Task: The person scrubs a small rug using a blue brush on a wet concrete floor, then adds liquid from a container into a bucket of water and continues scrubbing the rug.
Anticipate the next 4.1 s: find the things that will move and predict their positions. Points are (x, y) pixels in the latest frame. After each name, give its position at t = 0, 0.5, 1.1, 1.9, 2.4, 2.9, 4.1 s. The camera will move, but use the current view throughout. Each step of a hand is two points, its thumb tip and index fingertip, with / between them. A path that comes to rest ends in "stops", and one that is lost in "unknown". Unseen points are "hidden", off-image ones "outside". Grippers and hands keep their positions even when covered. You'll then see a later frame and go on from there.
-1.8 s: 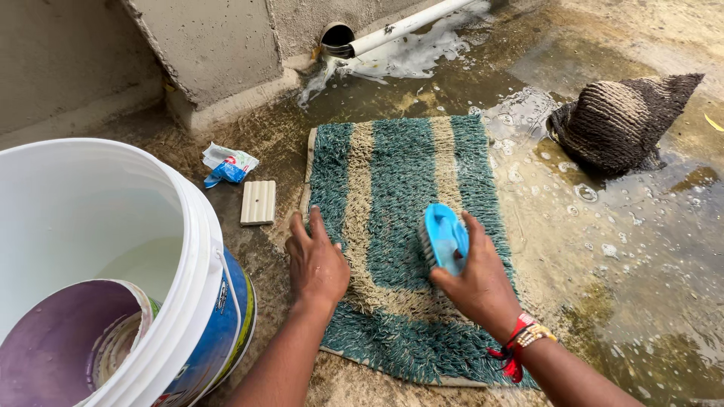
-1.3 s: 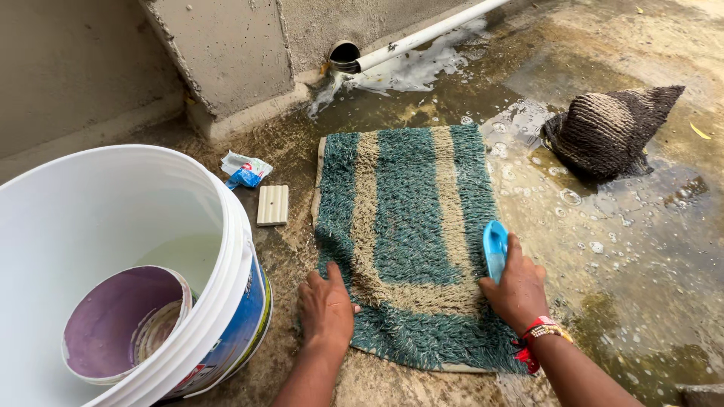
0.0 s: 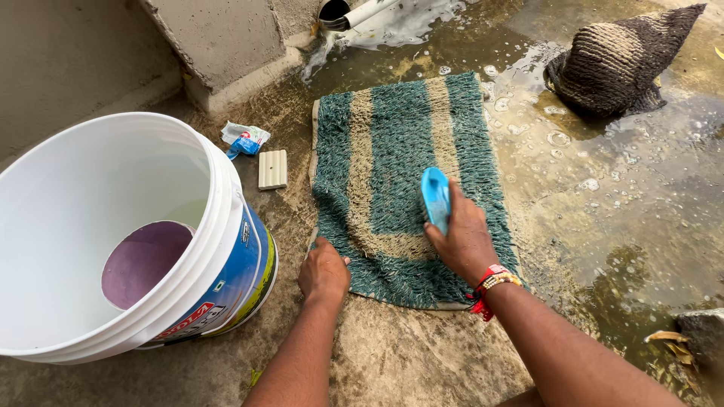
blue scrub brush: (437, 203) (442, 205) (446, 194) stops
left hand: (336, 261)/(325, 254) (321, 276)/(315, 275) (392, 287)/(320, 242) (398, 291)/(323, 245) stops
right hand: (427, 228)/(453, 180) (437, 231)/(459, 184) (450, 223)/(459, 179) (435, 224)/(471, 180) stops

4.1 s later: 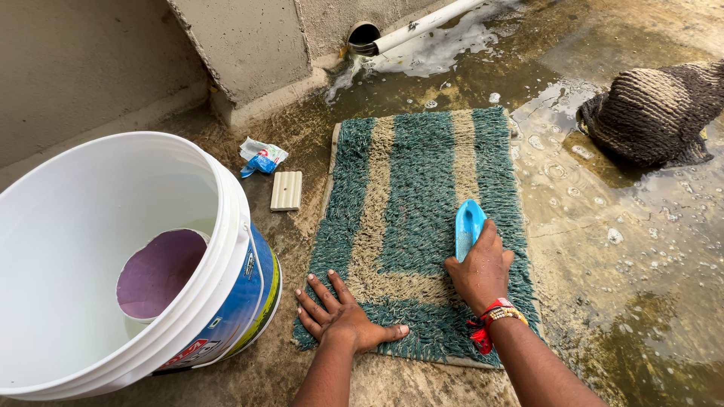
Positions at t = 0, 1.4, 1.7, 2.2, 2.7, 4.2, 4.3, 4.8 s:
blue scrub brush: (469, 232) (454, 227) (379, 262) (375, 249) (459, 219) (466, 225) (515, 214) (499, 223)
left hand: (406, 332)/(331, 273) (411, 334)/(335, 274) (407, 337)/(332, 273) (405, 333)/(329, 274) (406, 334)/(329, 276) (405, 344)/(354, 249) stops
right hand: (450, 263)/(490, 219) (450, 257)/(471, 210) (387, 287)/(397, 231) (379, 281)/(390, 228) (446, 240)/(481, 203) (463, 248)/(485, 218) (503, 232)/(536, 208) (490, 245)/(522, 209)

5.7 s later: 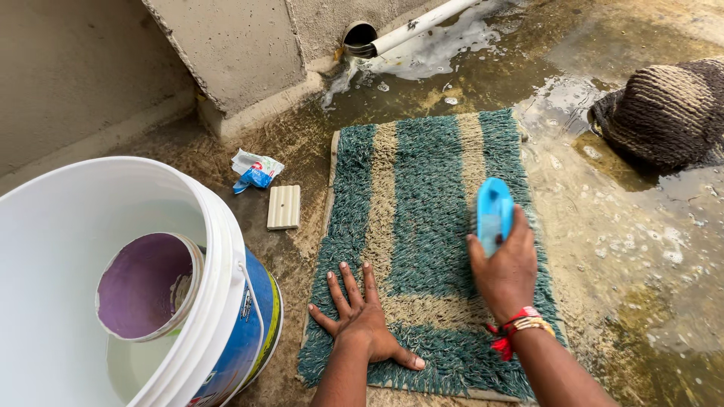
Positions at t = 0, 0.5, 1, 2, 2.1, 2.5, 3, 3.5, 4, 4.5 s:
blue scrub brush: (494, 217) (540, 213) (470, 211) (413, 183) (346, 228) (561, 161) (460, 158) (411, 275) (456, 292) (557, 275)
left hand: (421, 365)/(362, 266) (419, 361)/(360, 262) (420, 365)/(362, 268) (394, 340)/(363, 260) (395, 324)/(363, 242) (409, 349)/(365, 256) (414, 347)/(366, 253) (417, 353)/(366, 256) (412, 357)/(361, 273) (403, 359)/(360, 279)
right hand: (470, 239)/(517, 206) (518, 230)/(555, 198) (470, 237)/(492, 199) (416, 215)/(436, 180) (358, 261)/(360, 217) (542, 172)/(582, 158) (465, 183)/(481, 149) (424, 300)/(442, 261) (457, 326)/(487, 302) (533, 298)/(577, 296)

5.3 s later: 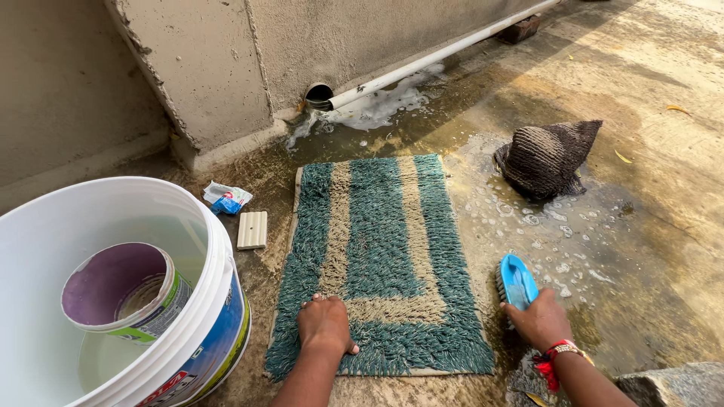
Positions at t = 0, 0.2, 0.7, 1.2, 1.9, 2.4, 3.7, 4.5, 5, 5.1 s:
blue scrub brush: (517, 285) (520, 282) (519, 280) (519, 280) (519, 280) (519, 280) (516, 270) (431, 247) (466, 239) (410, 244)
teal and beige shaggy rug: (379, 256) (379, 256) (380, 253) (381, 254) (383, 254) (385, 268) (390, 275) stops
left hand: (358, 347)/(325, 308) (337, 297)/(326, 299) (317, 273)/(286, 264) (302, 261)/(289, 265) (301, 248)/(302, 271) (291, 272)/(286, 289) (383, 358)/(331, 303) stops
right hand: (506, 304)/(544, 299) (504, 295)/(544, 284) (443, 285)/(470, 262) (451, 275)/(477, 273) (467, 271)/(467, 269) (477, 274)/(479, 289) (501, 289)/(536, 250) (426, 267)/(452, 229) (454, 256)/(477, 222) (405, 271)/(418, 232)

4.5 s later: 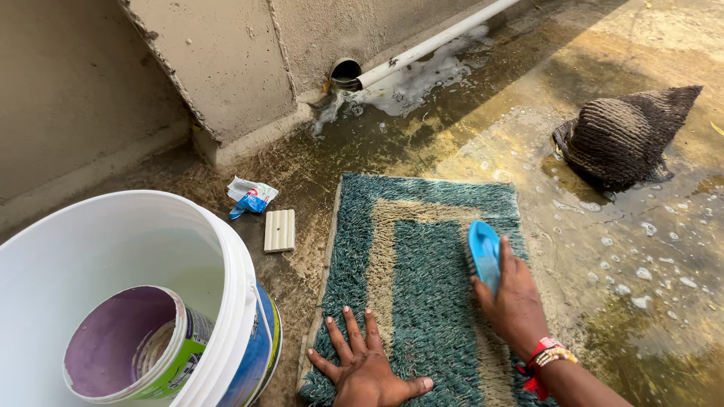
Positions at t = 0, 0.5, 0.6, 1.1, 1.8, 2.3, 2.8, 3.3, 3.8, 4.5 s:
blue scrub brush: (484, 259) (528, 251) (461, 258) (505, 248) (489, 242) (553, 248) (458, 234) (365, 256) (366, 231) (349, 220)
left hand: (431, 385)/(366, 317) (432, 383)/(367, 317) (430, 386)/(367, 317) (433, 389)/(366, 319) (435, 385)/(369, 312) (434, 383)/(369, 314) (437, 385)/(371, 316) (437, 381)/(370, 314) (435, 384)/(370, 312) (401, 366)/(377, 311)
right hand: (476, 279)/(508, 235) (509, 266)/(539, 227) (452, 284)/(468, 240) (486, 269)/(495, 247) (474, 268)/(484, 237) (521, 262)/(536, 240) (463, 262)/(456, 236) (379, 284)/(367, 265) (374, 261)/(369, 238) (361, 245)/(354, 227)

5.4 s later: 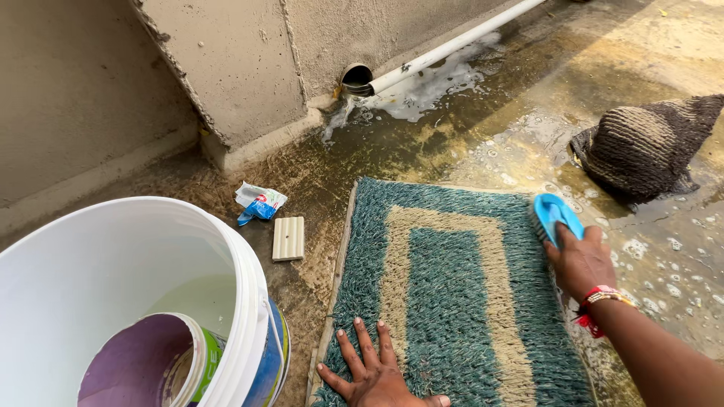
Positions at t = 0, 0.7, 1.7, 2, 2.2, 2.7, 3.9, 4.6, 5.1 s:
blue scrub brush: (558, 224) (642, 288) (409, 330) (557, 276) (453, 293) (445, 306) (418, 271) (464, 252) (406, 251)
left hand: (447, 393)/(376, 322) (439, 399)/(372, 325) (438, 397)/(370, 319) (440, 395)/(374, 319) (443, 398)/(376, 317) (445, 396)/(377, 315) (432, 390)/(392, 278) (440, 386)/(396, 278) (444, 379)/(398, 281)
right hand: (545, 241)/(559, 222) (598, 303)/(617, 297) (431, 369)/(440, 349) (545, 299)/(561, 277) (464, 327)/(470, 302) (456, 338)/(457, 305) (438, 324)/(428, 279) (470, 292)/(465, 253) (418, 289)/(402, 256)

